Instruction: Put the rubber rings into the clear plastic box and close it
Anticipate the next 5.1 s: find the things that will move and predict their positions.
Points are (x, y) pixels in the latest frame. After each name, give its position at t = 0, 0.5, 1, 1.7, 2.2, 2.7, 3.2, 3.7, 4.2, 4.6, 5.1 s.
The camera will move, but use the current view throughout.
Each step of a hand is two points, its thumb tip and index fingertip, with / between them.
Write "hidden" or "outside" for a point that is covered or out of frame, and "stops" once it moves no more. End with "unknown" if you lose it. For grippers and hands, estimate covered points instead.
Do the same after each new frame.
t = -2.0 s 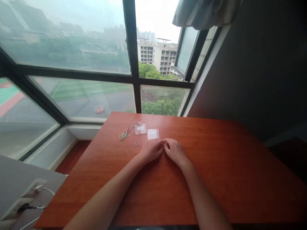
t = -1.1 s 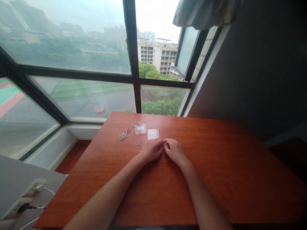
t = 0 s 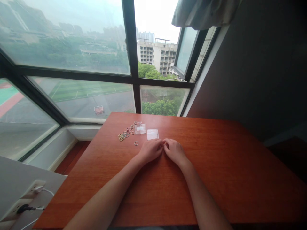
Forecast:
clear plastic box: (140, 129) (140, 129) (140, 129) (140, 129) (142, 129) (144, 130) (161, 136) (165, 136) stops
bunch of colored rubber rings: (127, 132) (127, 132) (127, 132) (127, 132) (127, 132) (127, 132) (127, 132) (133, 139) (140, 146) stops
left hand: (161, 147)/(161, 148) (161, 147)/(161, 148) (161, 147)/(161, 148) (161, 147)/(161, 148) (145, 132)/(146, 130) (142, 134)/(144, 135) (154, 141)/(157, 140) (139, 130)/(139, 127) (146, 138)/(144, 142) (146, 136)/(146, 137) (139, 147)/(138, 134)
right hand: (166, 145)/(163, 145) (166, 145)/(163, 145) (166, 145)/(163, 145) (166, 145)/(163, 145) (166, 145)/(163, 145) (165, 144)/(162, 142) (167, 143)/(165, 139) stops

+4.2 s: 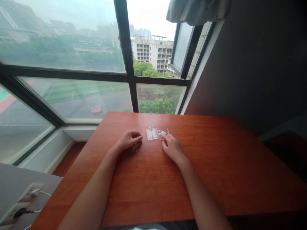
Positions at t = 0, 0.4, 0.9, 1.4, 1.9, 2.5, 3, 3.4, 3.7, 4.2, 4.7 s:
bunch of colored rubber rings: (136, 146) (137, 146) (138, 146) (145, 151) (155, 150) (152, 152) (154, 150) (156, 151) stops
left hand: (143, 137)/(141, 141) (142, 135)/(143, 136) (136, 146)/(135, 133) (139, 154)/(144, 148) (154, 150)/(157, 148) (148, 160)/(149, 155) (148, 148)/(149, 147) (150, 151)/(151, 152) (149, 151)/(151, 151) (146, 158)/(148, 155) (148, 153)/(146, 157)
right hand: (164, 142)/(161, 140) (165, 141)/(161, 138) (165, 140)/(162, 138) (162, 142)/(159, 141) (161, 150)/(158, 142) (157, 153)/(155, 151) (164, 143)/(161, 140) (164, 144)/(162, 140) (161, 145)/(159, 141) (160, 146)/(158, 142) (160, 146)/(158, 146)

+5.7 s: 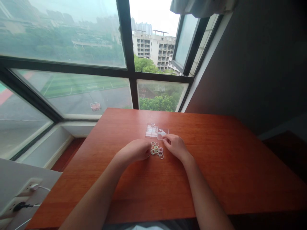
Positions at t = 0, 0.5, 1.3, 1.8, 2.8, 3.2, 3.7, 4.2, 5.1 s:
small rubber ring: hidden hidden hidden hidden hidden hidden (160, 153) (160, 137) hidden
left hand: (146, 152)/(146, 156) (148, 136)/(150, 131) (151, 140)/(154, 140) (152, 142)/(154, 140) (145, 141)/(146, 144) (148, 145)/(149, 148) (148, 144)/(149, 148) (153, 141)/(154, 143) (147, 130)/(147, 130)
right hand: (165, 140)/(162, 139) (169, 137)/(169, 138) (168, 139)/(168, 134) (169, 139)/(169, 134) (163, 149)/(160, 150) (162, 149)/(160, 150) (162, 154)/(160, 154) (163, 139)/(163, 140) (159, 140)/(159, 140)

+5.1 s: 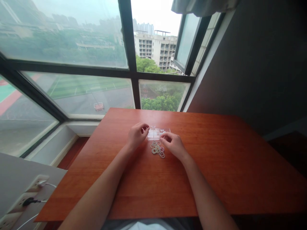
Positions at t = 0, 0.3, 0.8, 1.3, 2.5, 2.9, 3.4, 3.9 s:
small rubber ring: hidden hidden hidden (162, 144) (161, 137) (160, 137) hidden hidden
left hand: (149, 129)/(149, 130) (148, 129)/(149, 128) (151, 130)/(152, 129) (152, 132)/(154, 131) (159, 140)/(161, 141) (158, 138)/(159, 139) (148, 129)/(148, 130) (147, 130)/(147, 131)
right hand: (161, 139)/(161, 139) (161, 139)/(161, 139) (164, 153)/(161, 153) (163, 147)/(163, 147) (164, 139)/(163, 139) (164, 140)/(163, 139) (163, 140)/(162, 141) (165, 148)/(163, 149)

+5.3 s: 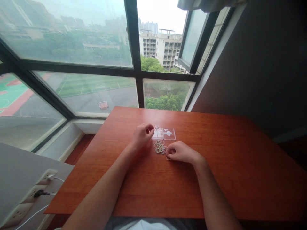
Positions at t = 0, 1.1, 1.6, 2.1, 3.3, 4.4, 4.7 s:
small rubber ring: (168, 158) (166, 137) hidden hidden hidden hidden hidden
left hand: (153, 130)/(153, 131) (165, 138)/(166, 139) (151, 128)/(152, 128) (151, 128)/(153, 127) (166, 137)/(165, 138) (152, 129)/(154, 128) (153, 129)/(155, 129)
right hand: (171, 157)/(168, 159) (168, 138)/(167, 137) (167, 144)/(165, 144) (167, 143)/(166, 145) (167, 139)/(165, 139) (166, 144)/(165, 145) (165, 148)/(162, 148)

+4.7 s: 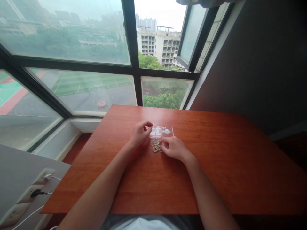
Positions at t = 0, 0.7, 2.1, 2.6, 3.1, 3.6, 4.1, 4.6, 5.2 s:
small rubber ring: hidden hidden (155, 150) (155, 150) (155, 150) (155, 150) (155, 149) (164, 133) (163, 134)
left hand: (152, 128)/(153, 127) (152, 129)/(154, 129) (163, 136)/(163, 137) (157, 131)/(157, 132) (150, 127)/(150, 127) (149, 127)/(150, 127) (151, 128)/(152, 128) (158, 130)/(159, 131) (164, 135)/(163, 137)
right hand: (163, 146)/(160, 146) (159, 151)/(155, 151) (165, 135)/(164, 136) (166, 135)/(165, 136) (163, 137)/(163, 139) (158, 148)/(156, 147) (156, 149)/(157, 149) (165, 135)/(165, 135) (166, 134)/(165, 134)

